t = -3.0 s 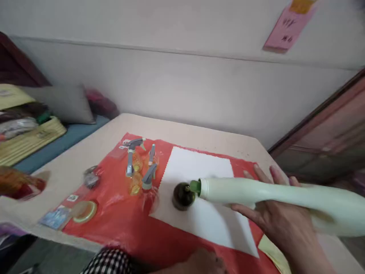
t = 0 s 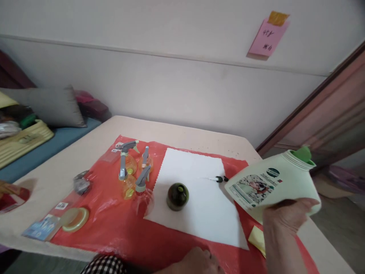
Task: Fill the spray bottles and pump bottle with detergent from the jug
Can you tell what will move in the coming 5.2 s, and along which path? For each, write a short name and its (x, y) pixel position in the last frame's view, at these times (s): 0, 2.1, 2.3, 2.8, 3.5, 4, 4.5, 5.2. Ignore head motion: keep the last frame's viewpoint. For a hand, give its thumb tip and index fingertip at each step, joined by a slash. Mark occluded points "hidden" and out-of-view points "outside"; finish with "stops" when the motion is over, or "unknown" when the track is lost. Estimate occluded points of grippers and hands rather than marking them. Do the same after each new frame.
pale green detergent jug: (273, 186) (251, 185) stops
dark green pump bottle: (177, 196) (177, 196) (177, 196) (177, 196) (177, 196) (177, 195) (185, 197) (190, 197)
black pump head with tube: (220, 180) hidden (207, 164) (215, 176) (182, 187) (182, 187) (189, 185) (197, 182)
left hand: outside/(212, 273) (210, 265)/(209, 256) (205, 254)/(205, 246) (212, 270)/(209, 262) (202, 250)/(205, 253) (180, 208)/(169, 190) (189, 203)/(180, 184) (192, 205)/(183, 182)
right hand: (310, 198)/(302, 179) (201, 166)/(205, 162) (203, 163)/(202, 158) (215, 181)/(202, 168) (184, 201)/(171, 198) (191, 193)/(189, 181) (185, 190)/(186, 183) (191, 188)/(196, 176)

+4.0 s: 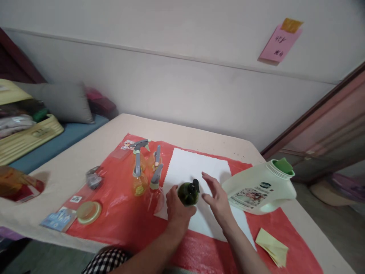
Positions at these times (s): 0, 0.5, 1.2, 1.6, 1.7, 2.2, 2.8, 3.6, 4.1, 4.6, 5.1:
dark green pump bottle: (187, 194) (195, 196) (201, 196) (201, 197) (201, 198) (198, 198) (201, 200) (202, 198) (263, 215) (311, 234) (304, 237)
black pump head with tube: (194, 186) (201, 184) (210, 182) (211, 183) (212, 184) (208, 181) (216, 184) (214, 183) (280, 184) (348, 232) (332, 235)
left hand: (190, 207)/(179, 189) (198, 202)/(190, 184) (203, 205)/(193, 181) (205, 206)/(194, 183) (206, 208)/(195, 183) (208, 208)/(196, 183) (212, 207)/(198, 182) (211, 205)/(195, 182) (214, 213)/(196, 181) (207, 218)/(208, 215) (217, 244)/(215, 248)
right hand: (203, 192)/(201, 180) (198, 189)/(198, 183) (205, 188)/(208, 176) (205, 190)/(204, 179) (205, 191)/(205, 178) (202, 191)/(210, 186) (208, 198)/(206, 186) (205, 192)/(204, 181) (263, 191)/(255, 185) (327, 218)/(330, 224) (285, 233)/(281, 227)

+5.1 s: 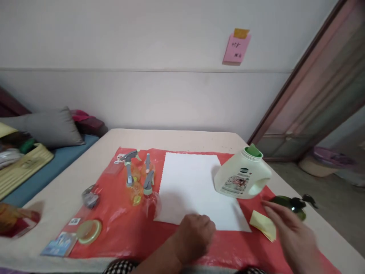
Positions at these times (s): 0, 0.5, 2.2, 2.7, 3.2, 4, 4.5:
pale green detergent jug: (242, 175) (242, 175) (242, 175) (238, 173) (233, 171) (221, 174) (229, 174)
pink spray bottle: (150, 205) (152, 206) (171, 196) stops
grey trigger spray head: (149, 181) (149, 183) (173, 166) stops
left hand: (212, 233)/(210, 237) (204, 236)/(209, 240) (206, 229)/(213, 231) (220, 241)/(218, 253) (223, 256)/(217, 254) (204, 190)/(195, 177) (204, 187)/(199, 174)
right hand: (263, 208)/(263, 205) (147, 201)/(152, 189) (206, 191)/(205, 185) unknown

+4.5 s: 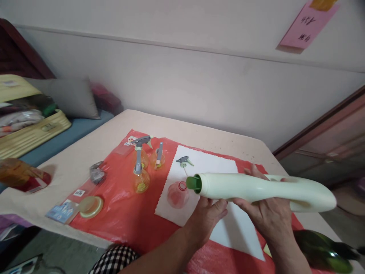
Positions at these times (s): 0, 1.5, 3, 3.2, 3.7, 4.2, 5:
pale green detergent jug: (262, 191) (272, 197) (274, 198) stops
left hand: (225, 198)/(217, 179) (215, 194)/(219, 182) (215, 194)/(220, 187) (214, 194)/(219, 187) (214, 194)/(220, 187) (213, 194)/(221, 189) (216, 194)/(221, 190)
right hand: (234, 199)/(254, 166) (241, 196)/(244, 175) (236, 197)/(240, 172) (235, 199)/(243, 172) (238, 196)/(241, 174) (240, 196)/(241, 173) (241, 197)/(241, 174)

